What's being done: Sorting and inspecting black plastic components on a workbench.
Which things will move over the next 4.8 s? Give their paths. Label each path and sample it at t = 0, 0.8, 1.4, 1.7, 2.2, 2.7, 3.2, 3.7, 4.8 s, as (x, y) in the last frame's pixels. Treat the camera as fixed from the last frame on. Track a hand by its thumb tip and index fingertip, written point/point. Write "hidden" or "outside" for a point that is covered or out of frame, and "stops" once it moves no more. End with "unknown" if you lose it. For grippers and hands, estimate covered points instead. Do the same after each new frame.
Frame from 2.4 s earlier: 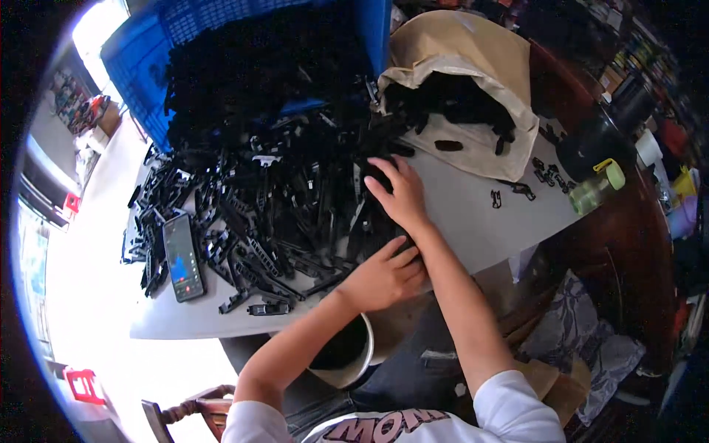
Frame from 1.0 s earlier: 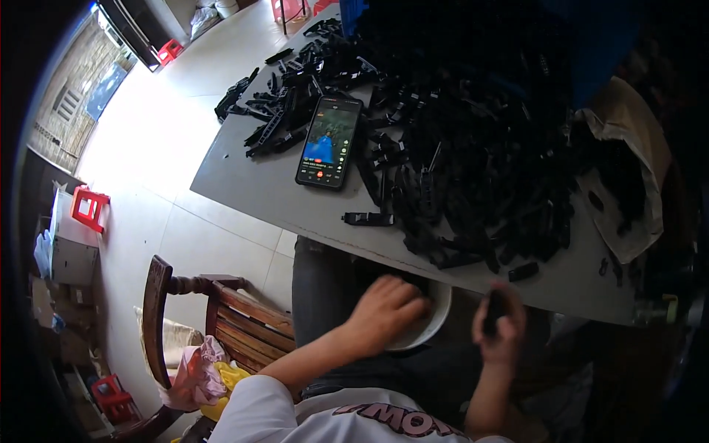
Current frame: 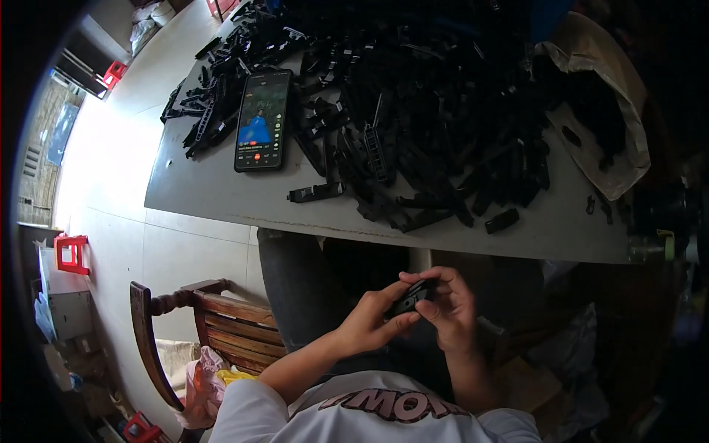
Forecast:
black plastic bracket: hidden (351, 222) (409, 265) (420, 278) hidden hidden hidden hidden hidden
small black plastic cover: (502, 220) (510, 249) (420, 272) (447, 272) hidden hidden hidden hidden hidden
black plastic bracket: (316, 193) (316, 193) (316, 193) (316, 193) (318, 218) (380, 257) (414, 259) (397, 277) hidden
small black plastic cover: hidden hidden hidden hidden (509, 235) (505, 222) (426, 267) (425, 288) hidden
black plastic bracket: hidden (357, 186) (357, 186) (357, 186) (357, 186) (357, 186) (357, 186) (357, 186) (331, 199)
small black plastic cover: hidden hidden hidden hidden hidden hidden (525, 194) (525, 194) (534, 224)
left hand: (418, 316)/(420, 292) (348, 238)/(340, 227) (402, 291)/(401, 257) (378, 273)/(378, 244) (313, 233)/(307, 210) (387, 274)/(378, 244) (409, 275)/(412, 248) (401, 296)/(399, 261) (327, 213)/(316, 186)
right hand: (419, 304)/(423, 272) (497, 248)/(506, 228) (409, 275)/(419, 250) (443, 276)/(446, 258) (507, 226)/(508, 205) (495, 226)/(506, 211) (427, 276)/(437, 245) (404, 293)/(419, 271) (531, 228)/(537, 218)

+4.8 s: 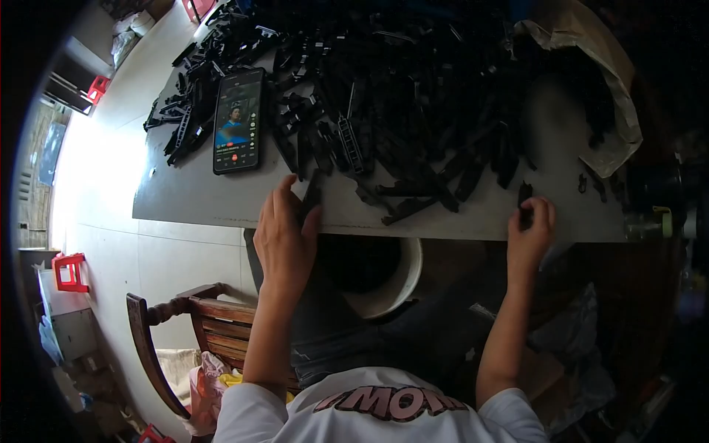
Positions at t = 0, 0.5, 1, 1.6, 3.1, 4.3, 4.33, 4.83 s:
black plastic bracket: (311, 194) (377, 252) (399, 269) hidden hidden hidden hidden hidden
small black plastic cover: (525, 207) (394, 267) (399, 283) hidden hidden hidden hidden hidden
black plastic bracket: (372, 197) (372, 197) (372, 197) (361, 194) (430, 276) hidden hidden hidden
small black plastic cover: hidden hidden hidden (508, 181) (451, 283) hidden hidden hidden
black plastic bracket: (408, 209) (408, 209) (408, 209) (408, 209) (408, 209) (400, 254) (400, 257) (392, 290)
small black plastic cover: hidden hidden hidden hidden (505, 170) (442, 267) (442, 271) (418, 289)
left hand: (310, 208)/(297, 181) (385, 278)/(375, 240) (401, 301)/(398, 256) (351, 210)/(361, 185) (426, 297)/(424, 264) (408, 285)/(396, 243) (408, 286)/(397, 245) (377, 311)/(382, 278)
right hand: (523, 211)/(528, 200) (398, 271)/(399, 249) (405, 287)/(426, 253) (511, 191)/(515, 180) (437, 281)/(438, 257) (431, 277)/(430, 254) (431, 278)/(430, 256) (391, 306)/(401, 270)

